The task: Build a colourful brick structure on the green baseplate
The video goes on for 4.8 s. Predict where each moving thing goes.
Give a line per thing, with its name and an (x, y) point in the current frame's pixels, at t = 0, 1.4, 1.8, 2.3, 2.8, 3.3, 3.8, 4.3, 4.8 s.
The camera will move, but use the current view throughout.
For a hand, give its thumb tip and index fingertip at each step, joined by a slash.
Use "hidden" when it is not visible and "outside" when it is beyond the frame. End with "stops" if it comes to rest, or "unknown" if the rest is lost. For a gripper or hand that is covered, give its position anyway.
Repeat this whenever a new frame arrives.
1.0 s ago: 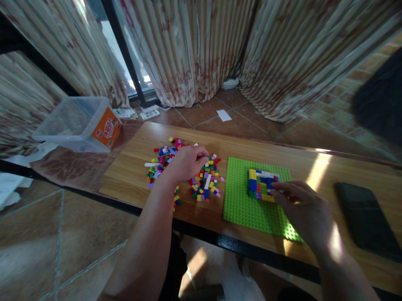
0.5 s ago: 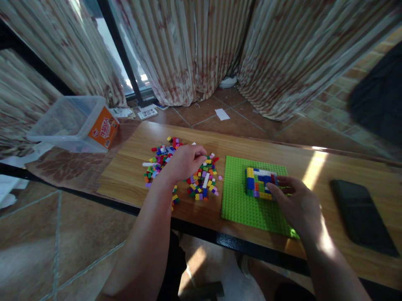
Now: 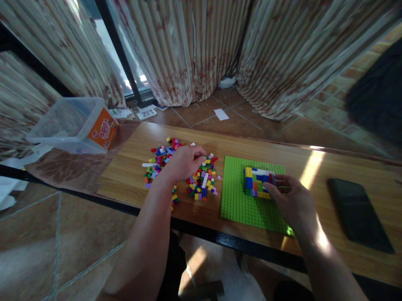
small black brick: hidden (199, 183) (207, 182) (265, 171) (258, 176) (258, 176) (258, 176) (256, 175) (254, 174)
left hand: (204, 159)/(207, 160) (194, 151)/(197, 151) (192, 151)/(196, 152) (197, 152)/(200, 153) stops
right hand: (265, 183)/(271, 179) (202, 188)/(199, 180) (205, 183)/(201, 179) (267, 175)/(263, 170) (263, 177)/(256, 174) (264, 175)/(260, 174) (263, 174)/(259, 175) (260, 175)/(256, 175) (259, 175)/(255, 174)

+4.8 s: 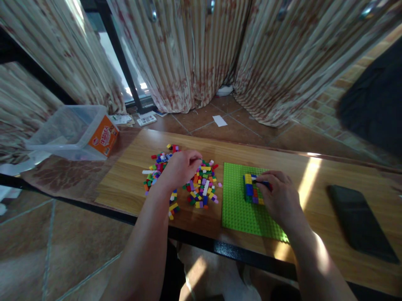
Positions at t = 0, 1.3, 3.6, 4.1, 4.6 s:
left hand: (200, 162)/(203, 163) (199, 162)/(202, 164) (208, 168)/(213, 169) (220, 172)/(225, 170) (245, 176)/(248, 170)
right hand: (260, 182)/(256, 181) (258, 176)/(258, 173) (252, 175)/(254, 173) (251, 173)/(252, 173) (253, 171)/(253, 170)

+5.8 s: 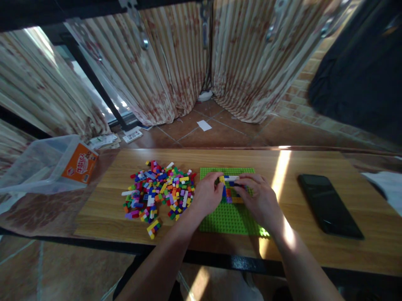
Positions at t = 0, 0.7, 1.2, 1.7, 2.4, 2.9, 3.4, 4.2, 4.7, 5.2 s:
left hand: (222, 184)/(225, 175) (226, 186)/(228, 178) (230, 186)/(233, 183) (222, 185)/(226, 179) (228, 184)/(228, 181) (228, 183)/(227, 180) (227, 183)/(227, 181) (205, 171)/(209, 167) (156, 161)/(159, 158) (136, 161)/(140, 159)
right hand: (236, 186)/(234, 185) (236, 186)/(232, 185) (233, 189)/(229, 187) (237, 188)/(233, 187) (234, 186)/(233, 185) (233, 184)/(234, 184) (234, 183)/(233, 184) (246, 175)/(244, 176) (193, 211)/(190, 206) (150, 242)/(147, 237)

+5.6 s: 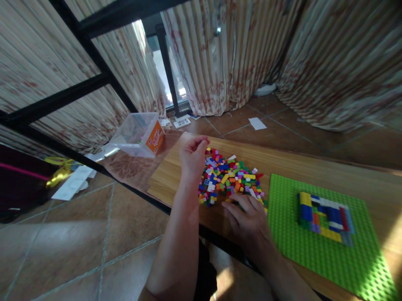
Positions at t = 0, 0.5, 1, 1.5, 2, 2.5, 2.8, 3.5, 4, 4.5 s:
blue brick: hidden hidden hidden hidden (223, 164) (222, 158) (240, 167) (302, 196) (301, 190) (352, 223)
cluster of yellow and mixed bricks: (227, 201) (232, 201) (236, 201) (241, 201) (241, 197) stops
left hand: (206, 142)/(209, 139) (211, 150)/(215, 147) (220, 165)/(224, 165) (219, 165)/(222, 163) (221, 166)/(223, 163) (221, 161)/(220, 159) (243, 161)/(243, 160) (285, 193)/(298, 178) (305, 198)/(306, 179) (356, 230)/(355, 227)
right hand: (229, 208)/(221, 205) (232, 201)/(227, 198) (239, 201)/(232, 199) (251, 198)/(243, 196) (254, 198)/(246, 196) (262, 198)/(252, 196) (296, 197)/(285, 194) (369, 206)/(357, 200) (385, 214)/(371, 205) (362, 237)/(352, 224)

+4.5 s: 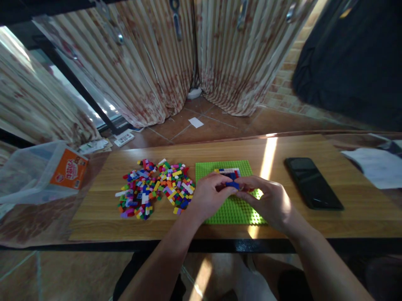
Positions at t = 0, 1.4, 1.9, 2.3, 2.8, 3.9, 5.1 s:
blue brick: (232, 185) (240, 188) stops
left hand: (236, 188)/(236, 186) (236, 191)/(237, 189) (236, 193)/(238, 194) (237, 193)/(239, 194) (223, 181)/(227, 175) (157, 160)/(158, 155) (165, 189)/(174, 188)
right hand: (237, 192)/(233, 185) (243, 185)/(243, 189) (242, 184)/(243, 191) (243, 185)/(244, 192) (252, 176)/(252, 182) (187, 204)/(187, 199) (190, 193)/(186, 195)

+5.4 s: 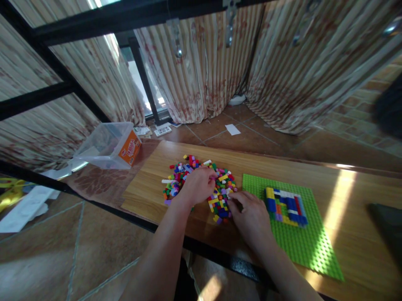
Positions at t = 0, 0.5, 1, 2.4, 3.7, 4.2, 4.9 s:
left hand: (211, 180)/(219, 180) (221, 179)/(225, 176) (220, 180)/(223, 180) (291, 216)/(292, 220) (299, 217)/(296, 210) (297, 218)/(297, 213) (226, 166)/(231, 164)
right hand: (231, 200)/(227, 199) (230, 201)/(224, 202) (235, 199)/(229, 201) (307, 223)/(299, 218) (309, 225)/(308, 224) (307, 224)/(306, 225) (324, 210)/(320, 210)

